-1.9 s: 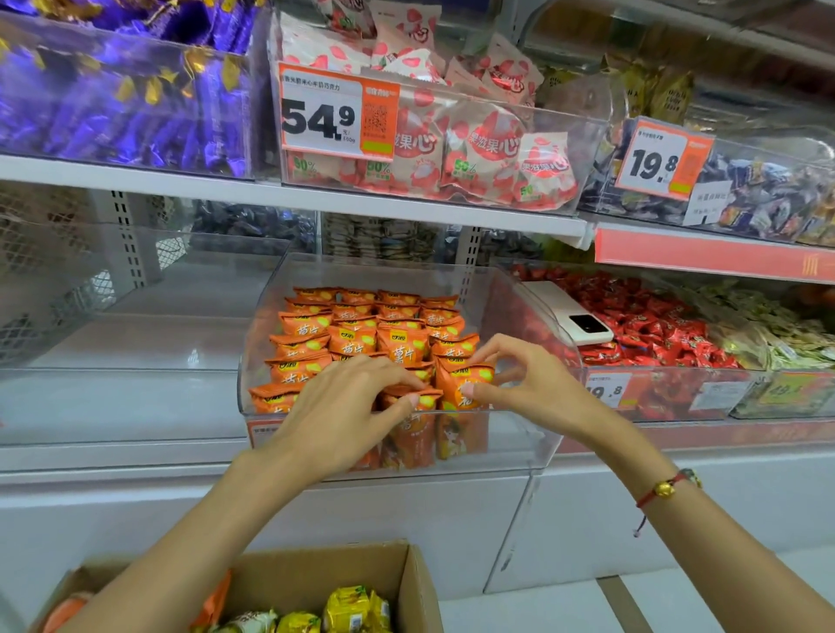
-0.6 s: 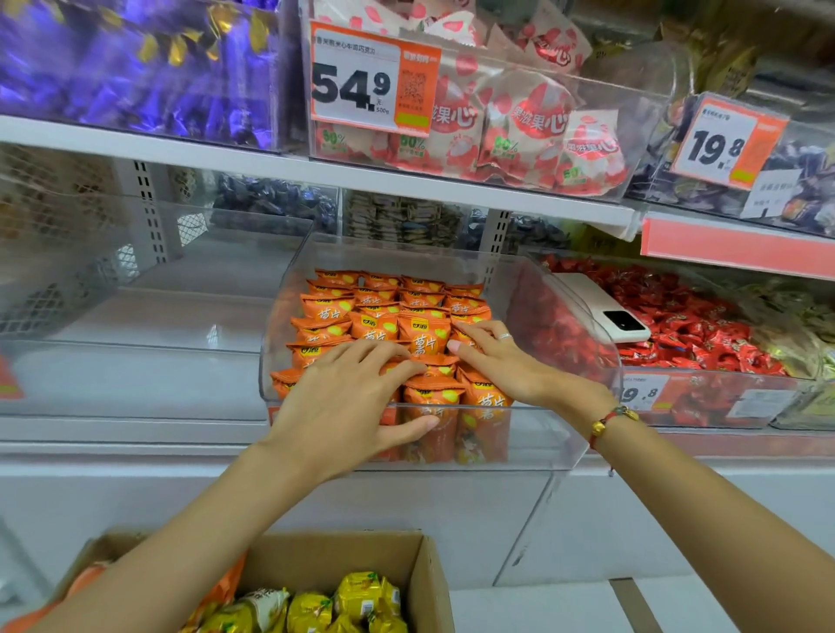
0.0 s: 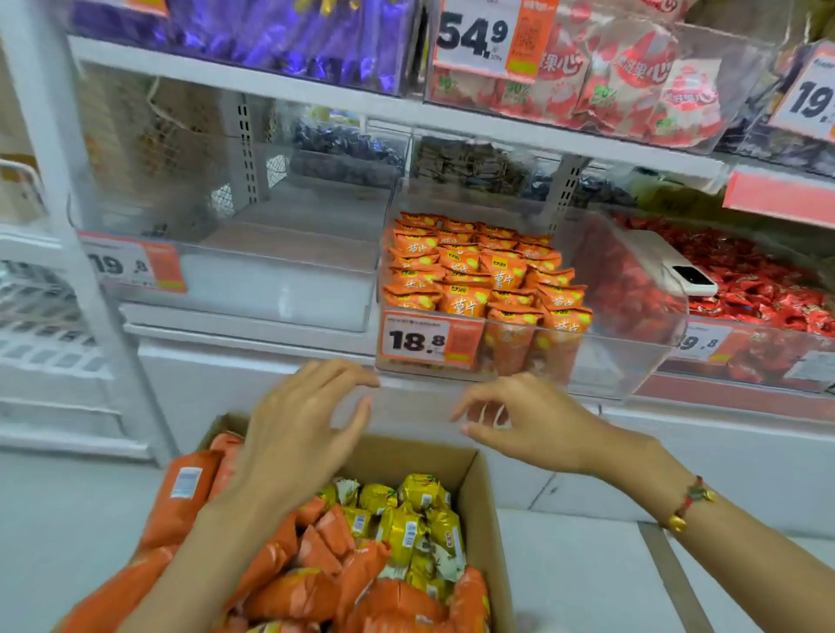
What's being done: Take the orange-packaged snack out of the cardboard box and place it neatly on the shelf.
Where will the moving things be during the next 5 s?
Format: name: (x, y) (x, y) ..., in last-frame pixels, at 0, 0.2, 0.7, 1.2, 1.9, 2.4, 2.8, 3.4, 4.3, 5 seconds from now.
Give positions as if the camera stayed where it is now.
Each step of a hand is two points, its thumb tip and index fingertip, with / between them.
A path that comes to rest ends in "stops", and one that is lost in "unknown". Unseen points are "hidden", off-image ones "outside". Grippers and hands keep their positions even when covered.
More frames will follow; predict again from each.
orange snack packet: hidden (294, 453) (294, 453) (321, 458) (254, 431) (228, 432) (226, 444) (326, 445) (580, 206) (592, 235)
orange snack packet: hidden (309, 514) (309, 514) (309, 514) (309, 514) (309, 514) (322, 486) (380, 441) (673, 265) (650, 277)
left hand: (366, 398)/(374, 387) (259, 483)/(263, 460) (244, 476)/(229, 430) (254, 472)/(253, 431) (253, 417)/(252, 405) (229, 416)/(234, 418) (230, 424)/(231, 426) (334, 431)/(339, 432) (574, 230)/(549, 207) (580, 244)/(571, 221)
right hand: (459, 424)/(447, 421) (381, 489)/(367, 481) (302, 474)/(302, 442) (316, 485)/(333, 450) (317, 436)/(314, 443) (307, 511)/(306, 503) (320, 488)/(325, 479) (387, 433)/(400, 426) (660, 273)/(712, 233) (643, 279)/(676, 241)

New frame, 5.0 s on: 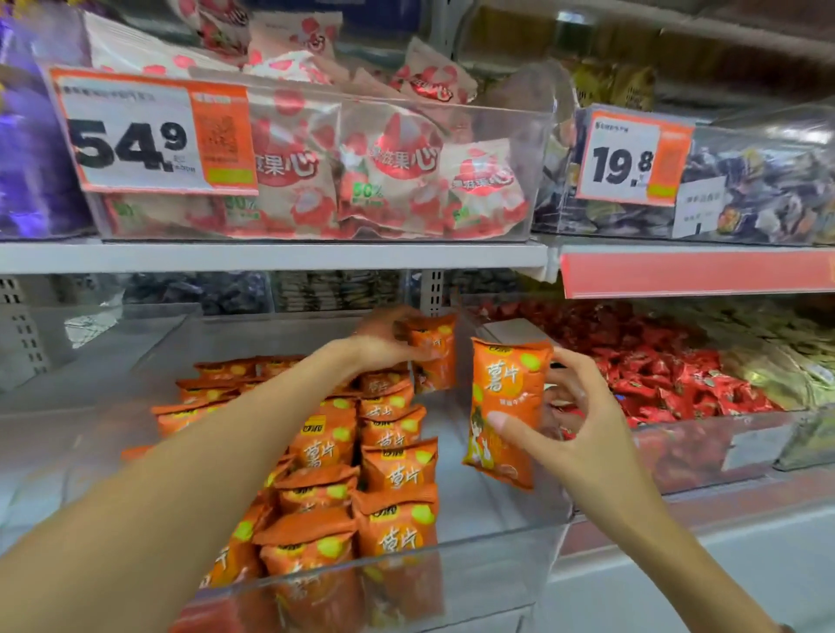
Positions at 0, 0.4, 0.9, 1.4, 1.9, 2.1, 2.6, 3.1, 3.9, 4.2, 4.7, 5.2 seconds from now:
orange snack packet: (433, 352) (429, 383) (429, 383) hidden hidden hidden hidden hidden hidden hidden hidden hidden
orange snack packet: (506, 410) (503, 404) (493, 405) (451, 376) (440, 397) (445, 397) (430, 392) stops
left hand: (440, 354)/(429, 324) (435, 368)/(419, 341) (471, 329)/(479, 323) (447, 370)/(443, 331) (432, 390)/(430, 357) (441, 385)/(429, 347) (247, 552)/(264, 500) outside outside outside outside outside
right hand: (491, 424)/(527, 350) (488, 421)/(523, 355) (488, 419)/(520, 357) (487, 442)/(511, 346) (494, 439)/(497, 373) (497, 437)/(496, 382) (414, 601)/(389, 553) outside outside outside outside outside

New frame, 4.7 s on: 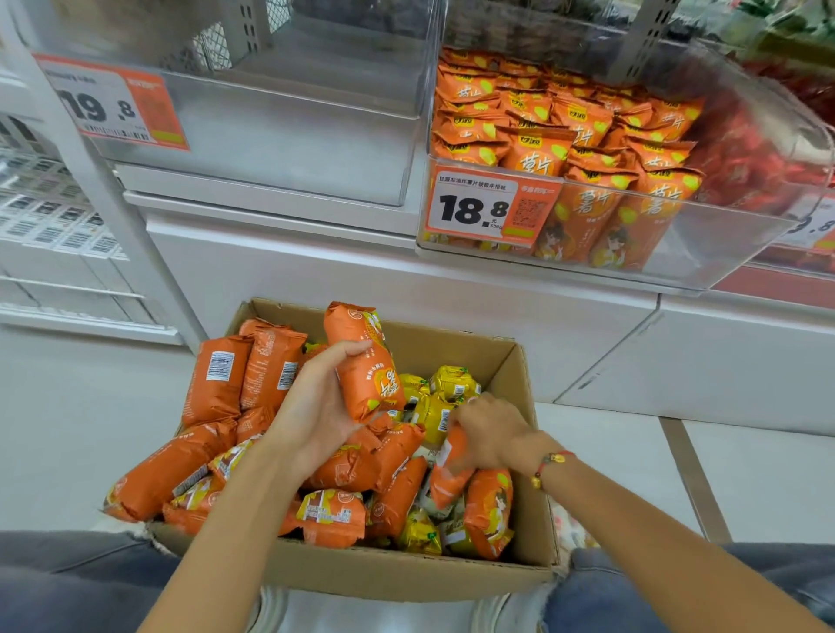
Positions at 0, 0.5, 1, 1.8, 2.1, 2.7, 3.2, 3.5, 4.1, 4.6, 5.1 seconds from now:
orange snack packet: (364, 360) (413, 341) (497, 171) (684, 127) (667, 157) (763, 118) hidden hidden hidden hidden hidden
orange snack packet: (450, 467) (501, 349) outside outside outside outside (746, 141) (702, 180) (697, 182) (701, 169) (701, 169)
left hand: (374, 346)/(385, 338) (428, 327)/(424, 328) (602, 225)/(497, 164) (692, 136)/(691, 87) (678, 166)/(674, 127) outside (755, 148)/(747, 112) (705, 183)/(702, 142) (706, 182)/(712, 125) (577, 225)/(579, 203) (351, 441)/(350, 430)
right hand: (441, 464)/(455, 426) (485, 339)/(470, 385) (713, 211)/(606, 187) (821, 142)/outside (828, 128)/outside (824, 125)/outside (747, 188)/(820, 120) (746, 189)/(804, 128) (752, 191)/(797, 137) (630, 286)/(613, 279) (448, 491)/(449, 444)

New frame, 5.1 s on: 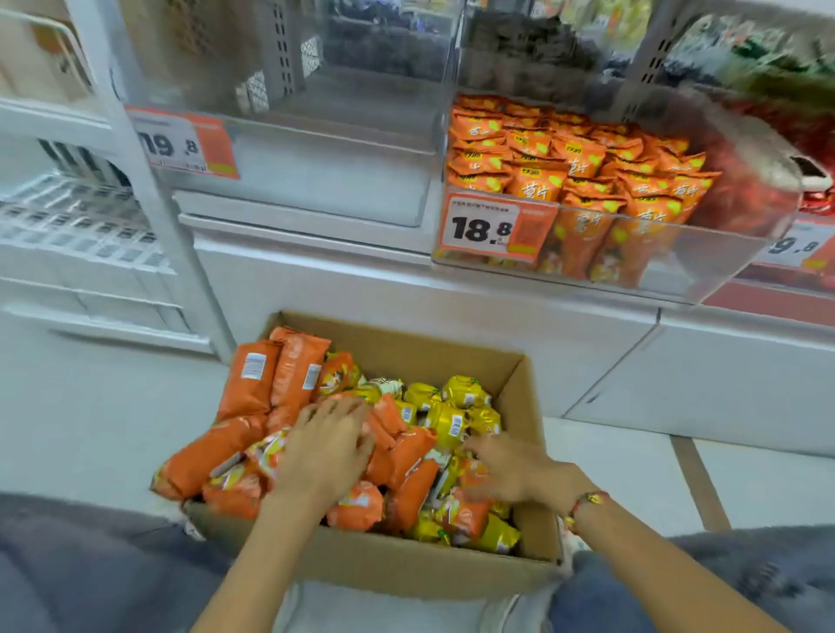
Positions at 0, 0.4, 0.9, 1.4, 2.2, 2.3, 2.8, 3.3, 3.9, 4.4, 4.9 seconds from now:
orange snack packet: (467, 500) (467, 489) (395, 373) (321, 341) (399, 359) (419, 352) (482, 313) (608, 150) (744, 169) (684, 224) (704, 195)
orange snack packet: hidden hidden hidden (379, 422) (450, 339) (468, 336) (560, 312) (759, 227) outside outside (717, 219)
left hand: (368, 438)/(367, 430) (374, 417)/(383, 408) (393, 362)/(396, 359) (315, 329)/(321, 331) (404, 336)/(413, 341) (430, 328)/(444, 331) (520, 295)/(510, 291) (639, 141)/(621, 91) (790, 159)/(762, 144) (709, 223)/(665, 185) (663, 206)/(656, 182)
right hand: (457, 491)/(459, 449) (455, 515)/(468, 439) (379, 426)/(389, 317) (379, 411)/(402, 428) (465, 340)/(480, 346) (483, 334)/(488, 348) (560, 330)/(563, 262) (724, 227)/(768, 202) (831, 202)/outside (827, 208)/outside (714, 218)/(719, 179)

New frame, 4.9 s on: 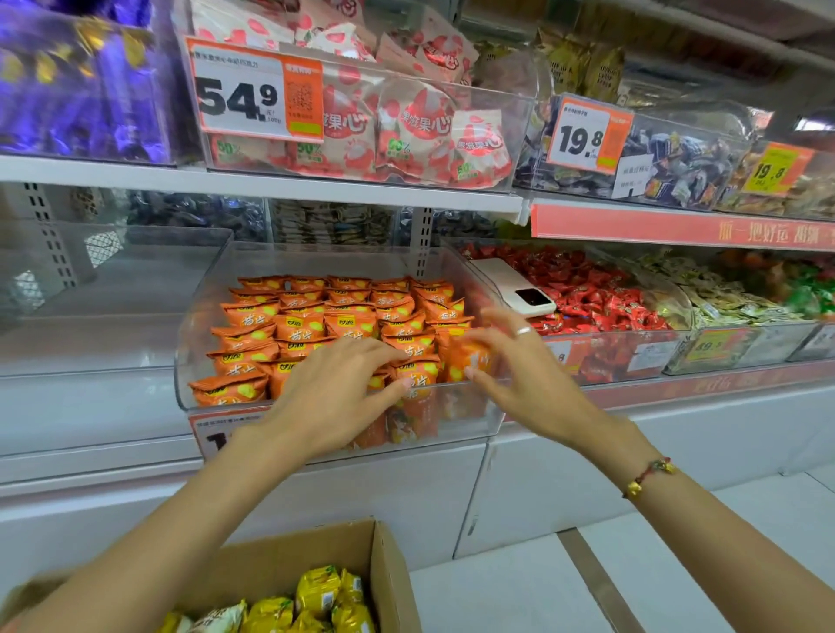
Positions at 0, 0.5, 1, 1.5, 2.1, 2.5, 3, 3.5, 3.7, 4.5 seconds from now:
orange snack packet: (467, 369) (463, 397) stops
orange snack packet: hidden hidden hidden hidden outside outside outside (89, 555) (49, 395) (143, 283)
orange snack packet: outside outside outside outside outside outside (212, 608) (236, 543) (232, 417) (252, 255)
left hand: (415, 374)/(412, 346) (406, 344)/(400, 310) (409, 348)/(399, 320) (271, 396)/(280, 368) outside outside outside/(152, 627) (122, 550)/(133, 506) (82, 374)/(63, 362) (137, 262)/(143, 263)
right hand: (467, 367)/(462, 332) (457, 341)/(457, 351) (429, 335)/(431, 317) (357, 393)/(344, 362) outside outside outside/(239, 610) (193, 571)/(231, 519) (239, 392)/(223, 392) (237, 258)/(269, 250)

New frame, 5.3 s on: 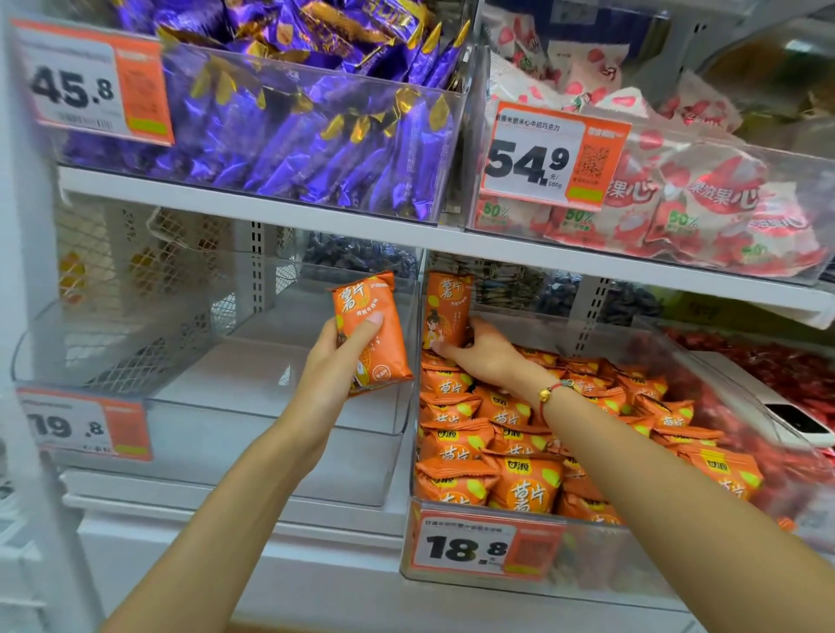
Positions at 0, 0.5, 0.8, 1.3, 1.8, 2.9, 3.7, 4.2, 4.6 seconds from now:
orange snack packet: (372, 332) (416, 325) (477, 326) (500, 318) (496, 316) stops
left hand: (379, 316)/(376, 307) (437, 328)/(406, 295) (499, 325)/(467, 303) (422, 360)/(427, 319) (418, 359)/(424, 319) (381, 476)/(378, 453) outside outside outside
right hand: (430, 341)/(448, 323) (418, 365)/(417, 311) (463, 366)/(461, 316) (489, 324)/(515, 310) (497, 312)/(512, 303) (463, 620)/(445, 597) outside outside outside

